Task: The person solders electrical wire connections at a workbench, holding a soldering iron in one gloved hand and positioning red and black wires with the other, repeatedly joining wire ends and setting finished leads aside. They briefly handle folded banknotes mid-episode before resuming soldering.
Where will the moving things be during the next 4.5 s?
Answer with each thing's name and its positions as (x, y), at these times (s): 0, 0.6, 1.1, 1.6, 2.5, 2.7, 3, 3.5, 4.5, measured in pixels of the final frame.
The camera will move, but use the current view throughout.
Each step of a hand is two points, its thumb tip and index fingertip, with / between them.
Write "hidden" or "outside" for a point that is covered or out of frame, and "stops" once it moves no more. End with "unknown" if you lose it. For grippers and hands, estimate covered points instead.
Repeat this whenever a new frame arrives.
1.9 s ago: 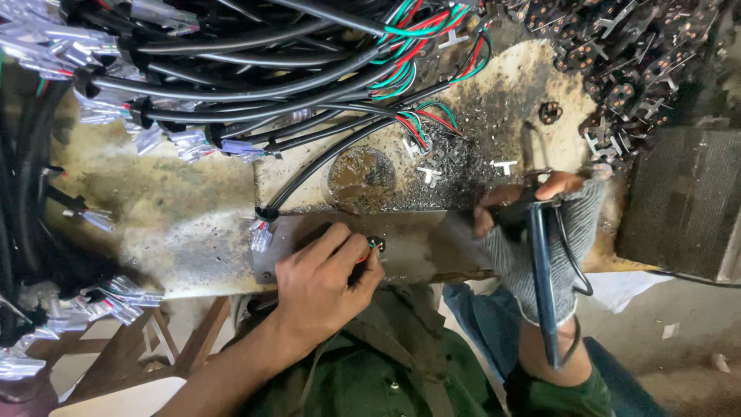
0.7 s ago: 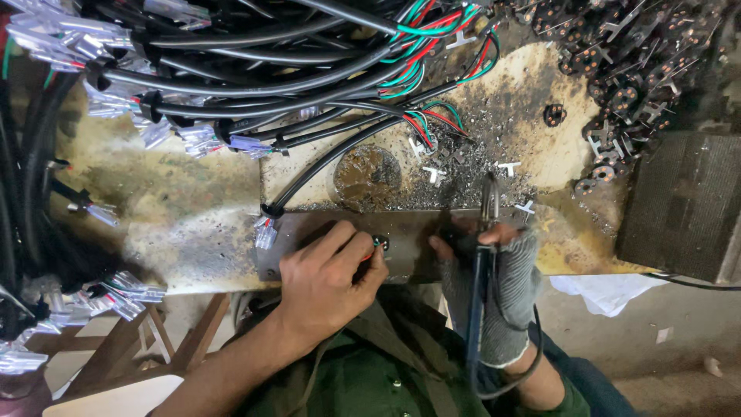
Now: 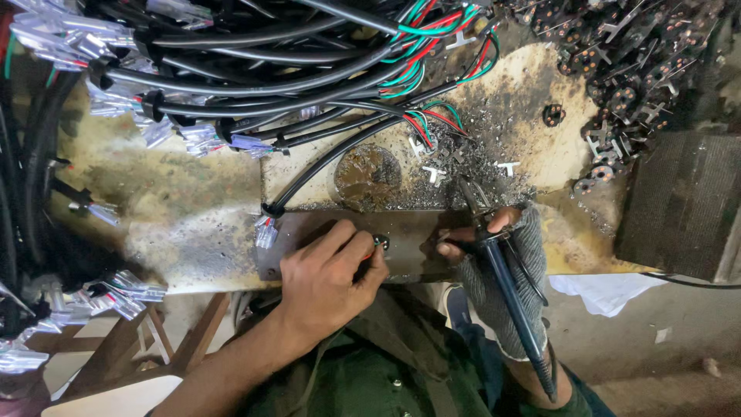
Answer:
blue-handled soldering iron: (496, 257) (485, 255) (459, 267) (473, 265) (457, 262) (450, 266) (462, 266) (474, 276) (469, 268)
black cable with coloured wires: (345, 269) (346, 267) (358, 267) (356, 268) (276, 20) stops
black cable with coloured wires: hidden hidden hidden hidden hidden hidden (5, 198) outside (348, 268)
round switch disc with metal T-lever: (446, 241) (453, 237) (423, 245) (426, 243) (403, 238) stops
left hand: (380, 248)/(367, 248) (379, 245)/(364, 251) (390, 248)/(379, 252) (389, 256)/(378, 254) (81, 213)/(41, 218) (91, 211)/(39, 224) (66, 218)/(22, 242) (122, 280)/(106, 260) (382, 248)/(380, 238)
right hand: (443, 248)/(485, 228) (442, 236)/(482, 226) (457, 238)/(460, 239) (418, 245)/(460, 233) (404, 251)/(447, 234) (402, 255)/(442, 236) (405, 253)/(456, 233) (445, 266)/(460, 236) (416, 249)/(460, 235)

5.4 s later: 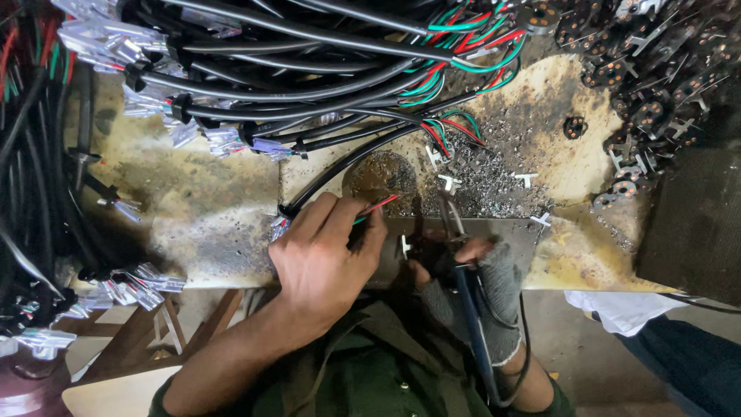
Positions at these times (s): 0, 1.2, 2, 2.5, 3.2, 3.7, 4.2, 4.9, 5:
blue-handled soldering iron: (467, 281) (487, 328) (487, 333) (479, 337) (474, 334) (478, 336) (484, 322) (458, 327) (458, 326)
black cable with coloured wires: (338, 237) (358, 275) stops
left hand: (375, 209)/(363, 210) (402, 258)/(391, 253) (403, 256)/(394, 248) (404, 255)/(390, 253) stops
right hand: (419, 269)/(459, 253) (462, 291)/(474, 283) (453, 289)/(459, 295) (459, 292)/(461, 302) (446, 300)/(455, 293) (454, 301)/(467, 293) (462, 289)/(482, 279) (424, 294)/(441, 284) (425, 297)/(431, 285)

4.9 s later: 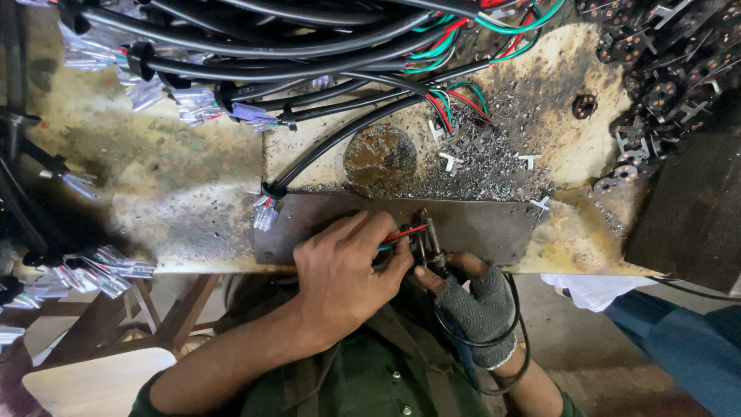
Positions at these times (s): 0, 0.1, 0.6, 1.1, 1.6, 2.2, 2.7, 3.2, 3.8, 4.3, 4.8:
blue-handled soldering iron: (453, 313) (453, 312) (455, 311) (463, 265) (475, 284) (482, 267) (472, 271) (442, 284) (432, 286) (443, 292) (442, 293)
black cable with coloured wires: (357, 262) (357, 262) (358, 262) (359, 264) (357, 265) (364, 273) (337, 235) (354, 267) (354, 274) (356, 261) (355, 255)
round switch disc with metal T-lever: (406, 232) (406, 232) (406, 232) hidden hidden hidden (392, 212) (399, 237) (391, 234) stops
left hand: (406, 243)/(387, 236) (406, 244)/(386, 237) (405, 242)/(387, 237) (403, 256)/(390, 236) (408, 256)/(399, 236) (412, 263)/(412, 248) (378, 191)/(364, 198) (388, 240)/(382, 240) (396, 267)/(393, 265) (393, 257)/(389, 248) (394, 247)/(383, 244)
right hand: (419, 279)/(436, 268) (419, 282)/(427, 269) (422, 276)/(439, 273) (416, 241)/(459, 237) (421, 252)/(468, 249) (423, 235)/(468, 224) (420, 237)/(460, 231) (395, 263)/(415, 248) (451, 249)/(430, 254) (461, 240)/(427, 260) (438, 235)/(414, 252)

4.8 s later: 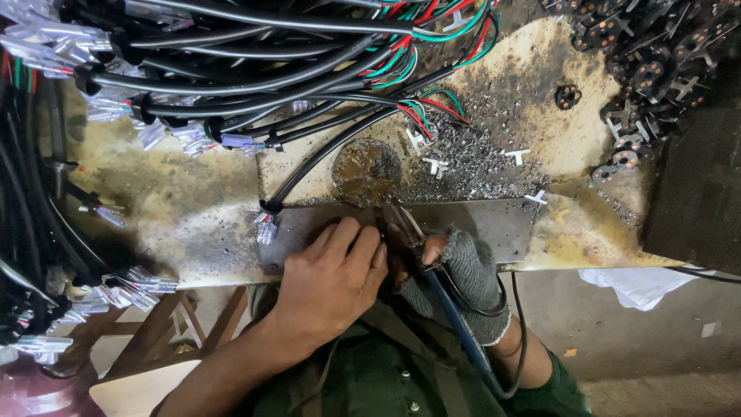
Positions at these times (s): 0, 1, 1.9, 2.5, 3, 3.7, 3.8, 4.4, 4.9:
blue-handled soldering iron: (442, 294) (446, 329) (459, 320) (452, 330) (470, 313) (600, 164) (590, 144) (503, 242) (463, 273)
round switch disc with metal T-lever: (567, 96) (567, 96) (567, 96) (567, 96) (567, 96) (567, 96) (564, 98) (486, 216) (446, 228)
right hand: (434, 237)/(412, 255) (424, 286)/(436, 284) (424, 294)/(440, 277) (434, 287)/(439, 290) (439, 278)/(449, 266) (568, 122)/(633, 107) (564, 102)/(649, 81) (474, 225)/(490, 205) (458, 256)/(458, 228)

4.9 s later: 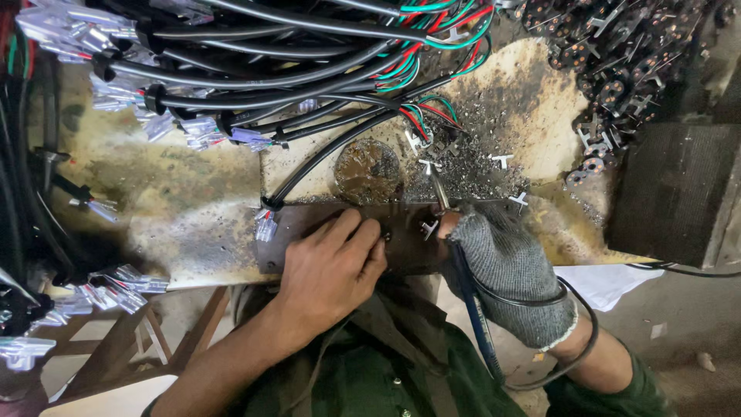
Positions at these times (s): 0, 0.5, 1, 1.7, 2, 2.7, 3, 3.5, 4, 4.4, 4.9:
blue-handled soldering iron: (461, 264) (468, 255) (486, 249) (462, 256) (444, 258) (446, 258) (443, 261) (444, 259) (473, 271) (481, 264) (469, 265)
black cable with coloured wires: (342, 253) (341, 253) (343, 251) (348, 252) (346, 259) (241, 100) stops
black cable with coloured wires: (51, 110) (51, 110) (51, 110) (51, 110) (51, 110) (51, 110) (51, 103) outside (361, 281) (348, 291) (350, 275)
round switch disc with metal T-lever: (384, 236) (384, 236) (386, 232) (390, 233) (380, 232) (442, 61) stops
round switch disc with metal T-lever: (438, 227) (456, 215) (467, 211) (422, 233) (416, 235) (413, 224) (409, 228) (415, 221) (400, 226) stops
left hand: (381, 242)/(370, 240) (379, 246)/(369, 240) (381, 240)/(371, 237) (386, 239)/(377, 234) (383, 244)/(368, 242) (136, 125)/(73, 96) (84, 177)/(55, 194) outside (343, 304)/(334, 278) (385, 283)/(365, 286) (387, 258)/(385, 246)
right hand: (456, 248)/(455, 222) (472, 229)/(463, 216) (478, 229)/(480, 209) (408, 239)/(450, 224) (403, 233)/(438, 227) (404, 229)/(443, 223) (394, 232)/(438, 225) (397, 230)/(442, 225) (422, 252)/(466, 233) (415, 252)/(468, 232) (406, 248)/(455, 226)

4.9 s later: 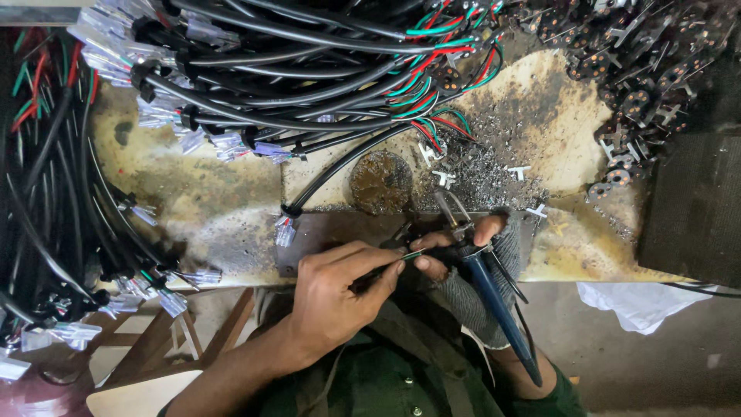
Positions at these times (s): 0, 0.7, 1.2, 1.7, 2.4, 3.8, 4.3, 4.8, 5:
blue-handled soldering iron: (480, 276) (471, 285) (466, 275) (466, 275) (469, 288) (467, 286) (460, 329) (459, 335) (479, 324)
left hand: (396, 266)/(395, 254) (397, 262)/(392, 251) (393, 254)/(385, 248) (390, 253)/(381, 245) (392, 258)/(381, 248) (401, 255)/(396, 248) (400, 252)/(394, 246) (395, 254)/(389, 245) (396, 252)/(386, 251)
right hand: (418, 257)/(467, 236) (455, 256)/(442, 245) (429, 266)/(457, 240) (416, 263)/(411, 258) (413, 270)/(451, 255) (432, 275)/(469, 247) (442, 296)/(449, 291) (432, 294)/(437, 292) (444, 293)/(456, 288)

